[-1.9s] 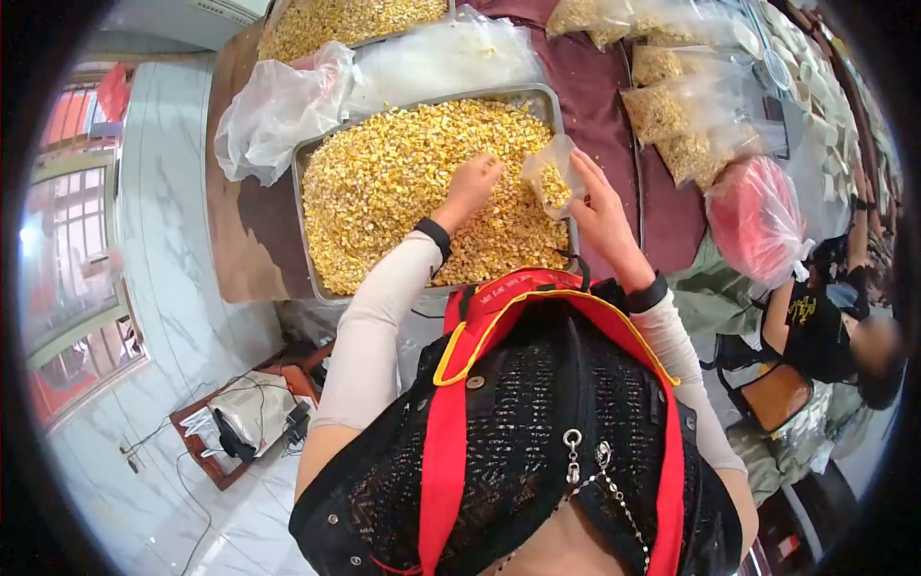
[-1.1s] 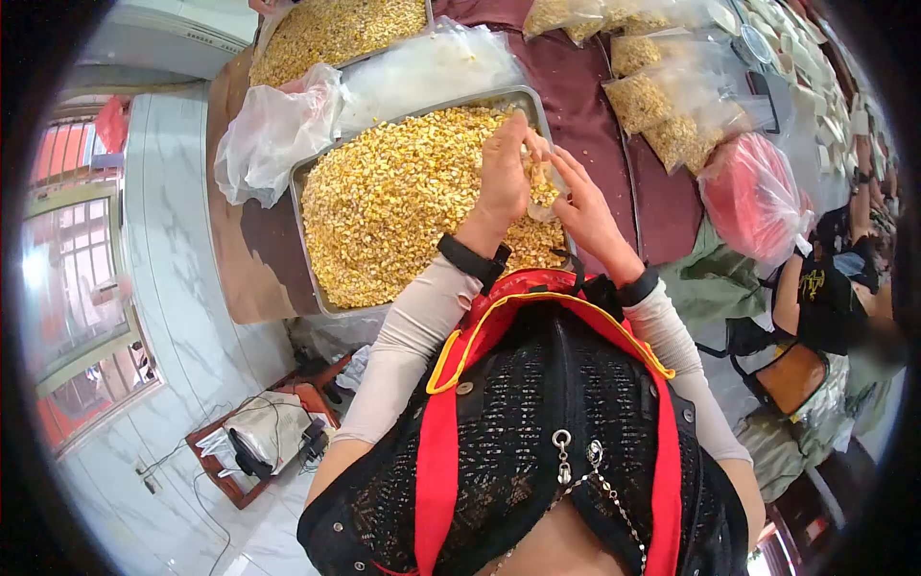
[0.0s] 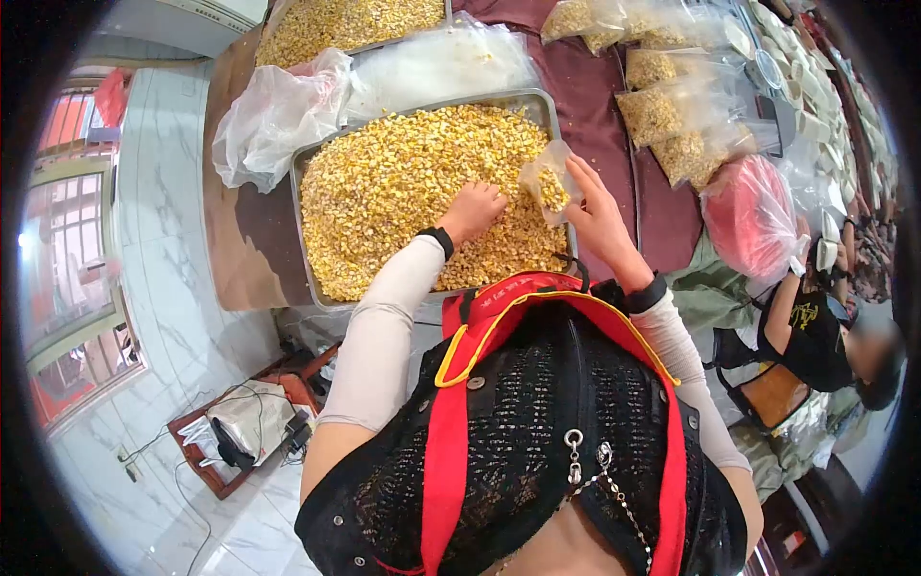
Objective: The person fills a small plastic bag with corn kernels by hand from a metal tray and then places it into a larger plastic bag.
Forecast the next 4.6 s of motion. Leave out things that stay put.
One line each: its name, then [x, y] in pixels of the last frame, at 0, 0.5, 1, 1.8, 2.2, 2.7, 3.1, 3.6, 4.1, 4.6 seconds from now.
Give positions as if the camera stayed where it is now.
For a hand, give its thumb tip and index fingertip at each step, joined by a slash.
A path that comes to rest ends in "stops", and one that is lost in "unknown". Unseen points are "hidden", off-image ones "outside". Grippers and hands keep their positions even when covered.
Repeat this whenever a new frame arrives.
handful of yellow corn kernels: hidden [463, 168] [552, 161] hidden hidden [469, 180] [476, 169] [556, 158] hidden hidden
left hand: [500, 208]/[495, 202] [449, 148]/[463, 144] [531, 120]/[549, 146] [472, 153]/[466, 150] [509, 217]/[510, 205] [472, 160]/[478, 164] [462, 146]/[481, 142] [545, 128]/[555, 147] [497, 109]/[510, 127] [493, 204]/[491, 195]

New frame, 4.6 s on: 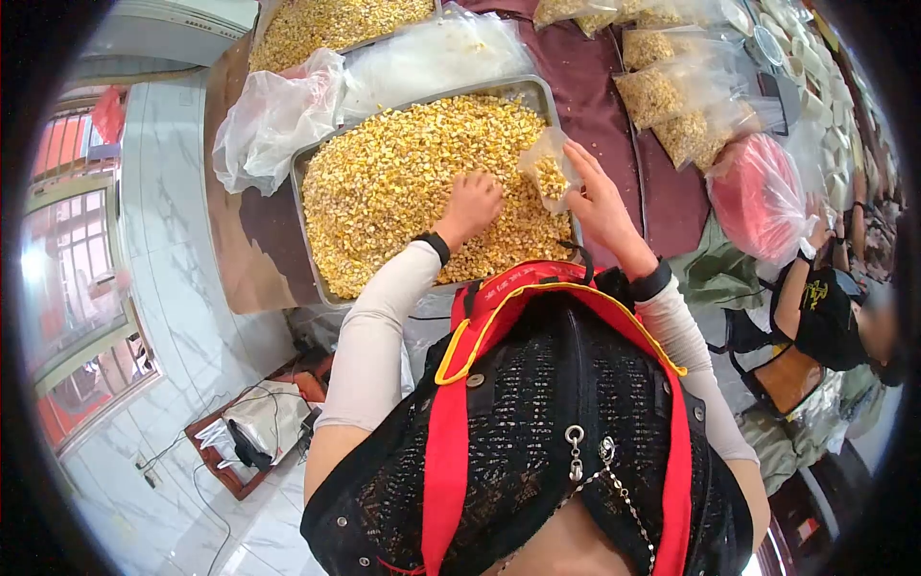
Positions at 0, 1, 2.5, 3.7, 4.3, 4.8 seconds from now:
handful of yellow corn kernels: hidden [461, 147] hidden [554, 155] hidden hidden
left hand: [493, 195]/[491, 186] [442, 124]/[458, 124] [503, 205]/[498, 197] [540, 118]/[553, 142] [445, 121]/[453, 127] [490, 202]/[486, 196]

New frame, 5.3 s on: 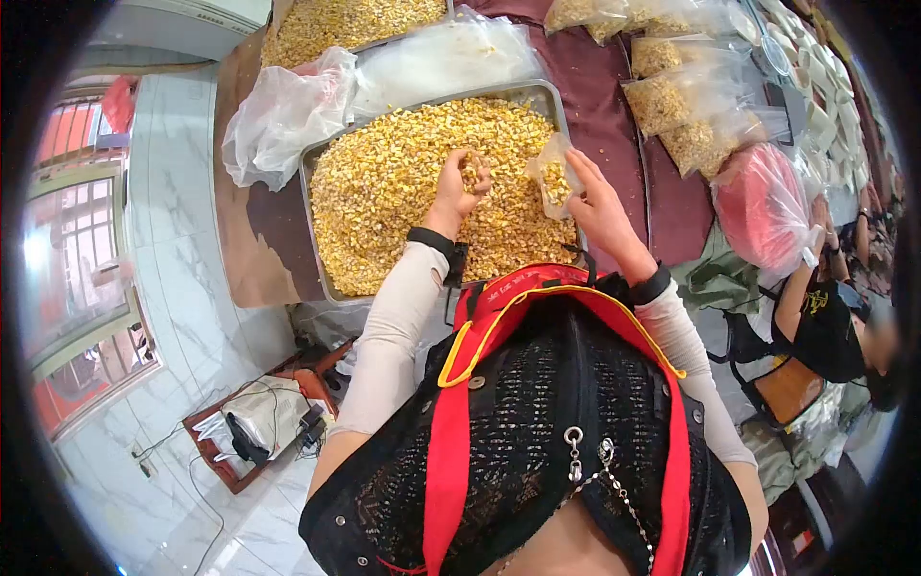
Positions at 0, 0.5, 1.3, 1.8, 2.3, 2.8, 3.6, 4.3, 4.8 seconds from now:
handful of yellow corn kernels: [471, 171] [530, 148] hidden hidden [472, 167] [528, 152] hidden hidden [474, 150]
left hand: [468, 147]/[478, 154] [515, 112]/[528, 133] [468, 121]/[476, 137] [513, 203]/[510, 195] [455, 145]/[468, 148] [507, 112]/[531, 131] [456, 123]/[463, 128] [496, 177]/[489, 176] [456, 123]/[473, 129]

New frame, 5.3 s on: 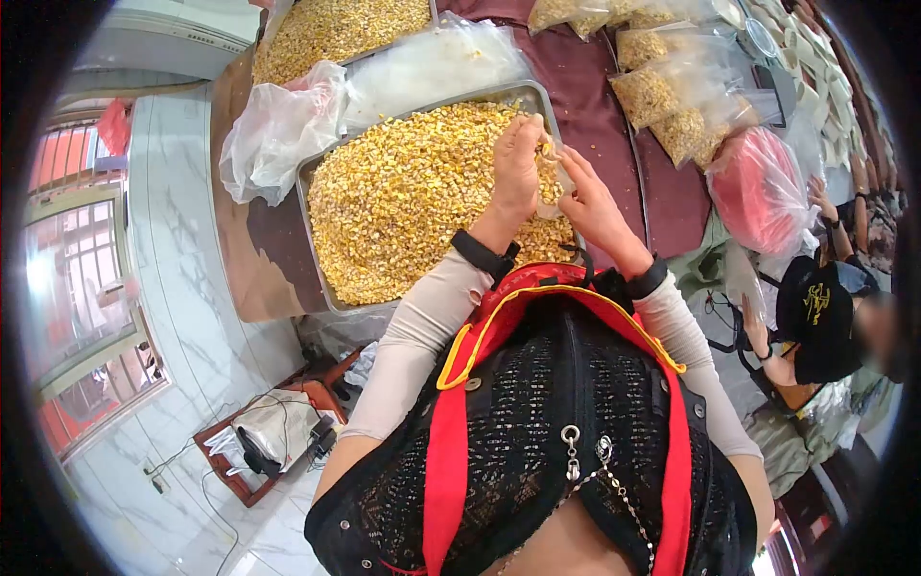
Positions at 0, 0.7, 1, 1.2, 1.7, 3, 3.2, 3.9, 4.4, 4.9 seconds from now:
small clear plastic bag of corn: [548, 183] [542, 178] [541, 177] [542, 178] [541, 179] [541, 177] [544, 169] stops
handful of yellow corn kernels: [543, 148] hidden hidden hidden [461, 169] hidden hidden hidden [455, 180] [464, 152]
left hand: [529, 119]/[537, 134] [468, 155]/[471, 151] [518, 214]/[514, 202] [512, 212]/[508, 206] [442, 147]/[457, 152] [441, 125]/[450, 136] [471, 158]/[470, 151] [488, 178]/[481, 176] [445, 161]/[456, 159] [444, 121]/[458, 135]
right hand: [567, 195]/[561, 150] [566, 195]/[559, 151] [568, 197]/[558, 149] [568, 195]/[560, 149] [562, 197]/[554, 153] [562, 193]/[551, 151] [570, 180]/[556, 141] [572, 181]/[558, 137] [567, 167]/[554, 122] [567, 170]/[561, 124]

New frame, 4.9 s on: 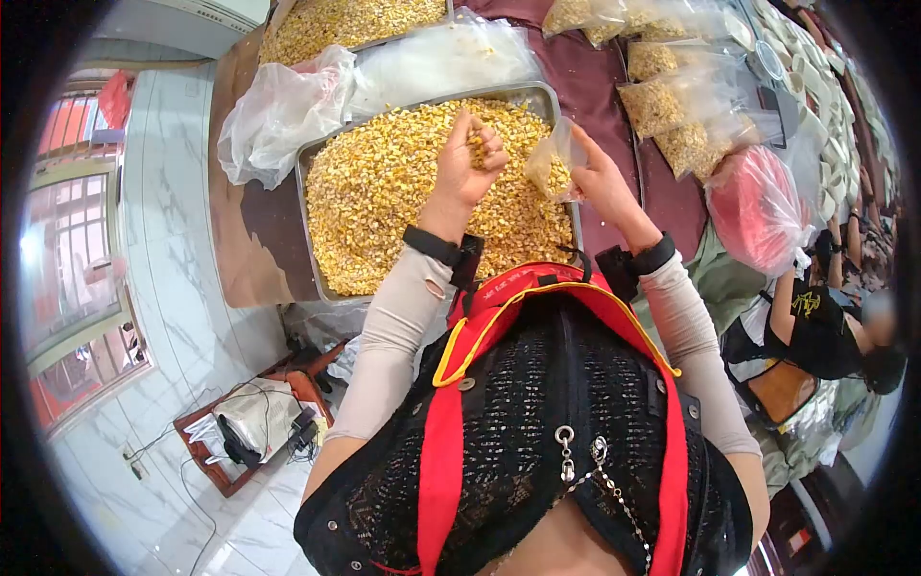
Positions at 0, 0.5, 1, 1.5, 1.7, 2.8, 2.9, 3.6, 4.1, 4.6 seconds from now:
small clear plastic bag of corn: [553, 163] [566, 171] [555, 162] [553, 162] [553, 163] [549, 168] [552, 167] [571, 170] [558, 163] [562, 165]
handful of yellow corn kernels: [476, 145] [565, 136] hidden hidden hidden [469, 157] [475, 155] hidden hidden hidden
left hand: [459, 113]/[472, 128] [553, 92]/[561, 119] [465, 101]/[475, 122] [492, 186]/[494, 182] [491, 157]/[495, 150] [457, 138]/[473, 138] [462, 131]/[476, 134] [572, 101]/[574, 135] [471, 97]/[483, 116] [508, 147]/[511, 139]

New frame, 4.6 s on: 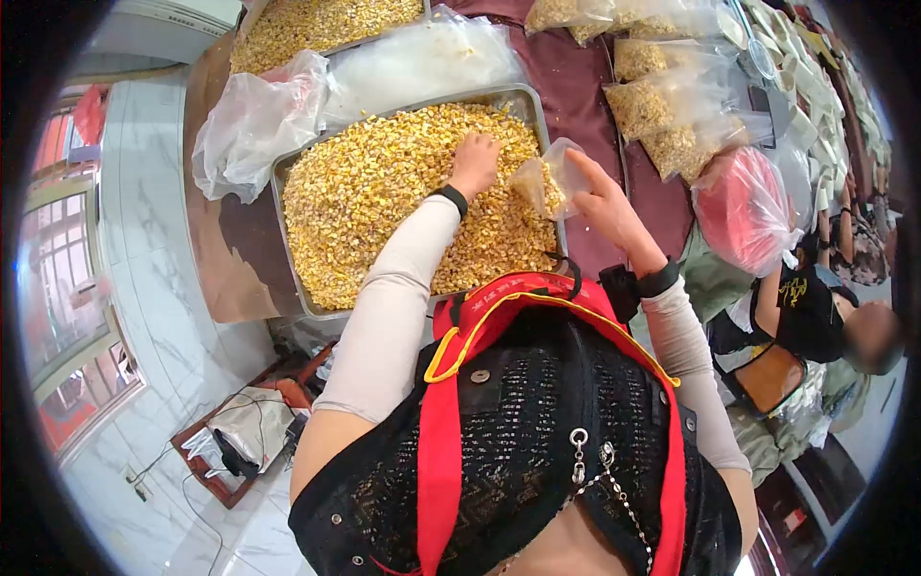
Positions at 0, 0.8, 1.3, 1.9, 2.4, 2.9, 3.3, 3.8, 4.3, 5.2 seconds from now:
small clear plastic bag of corn: [547, 181] [541, 184] [544, 187] [556, 192] [546, 182] [544, 180] [546, 178] [546, 177] [544, 185] [554, 203]
handful of yellow corn kernels: hidden [447, 184] [455, 177] [557, 165] hidden hidden hidden hidden [443, 181] [546, 167]
left hand: [489, 155]/[492, 146] [442, 161]/[458, 158] [444, 146]/[461, 150] [549, 121]/[555, 143] [468, 103]/[480, 123] [455, 142]/[451, 137] [469, 152]/[471, 148] [483, 193]/[484, 188] [438, 160]/[445, 156] [530, 122]/[550, 138]

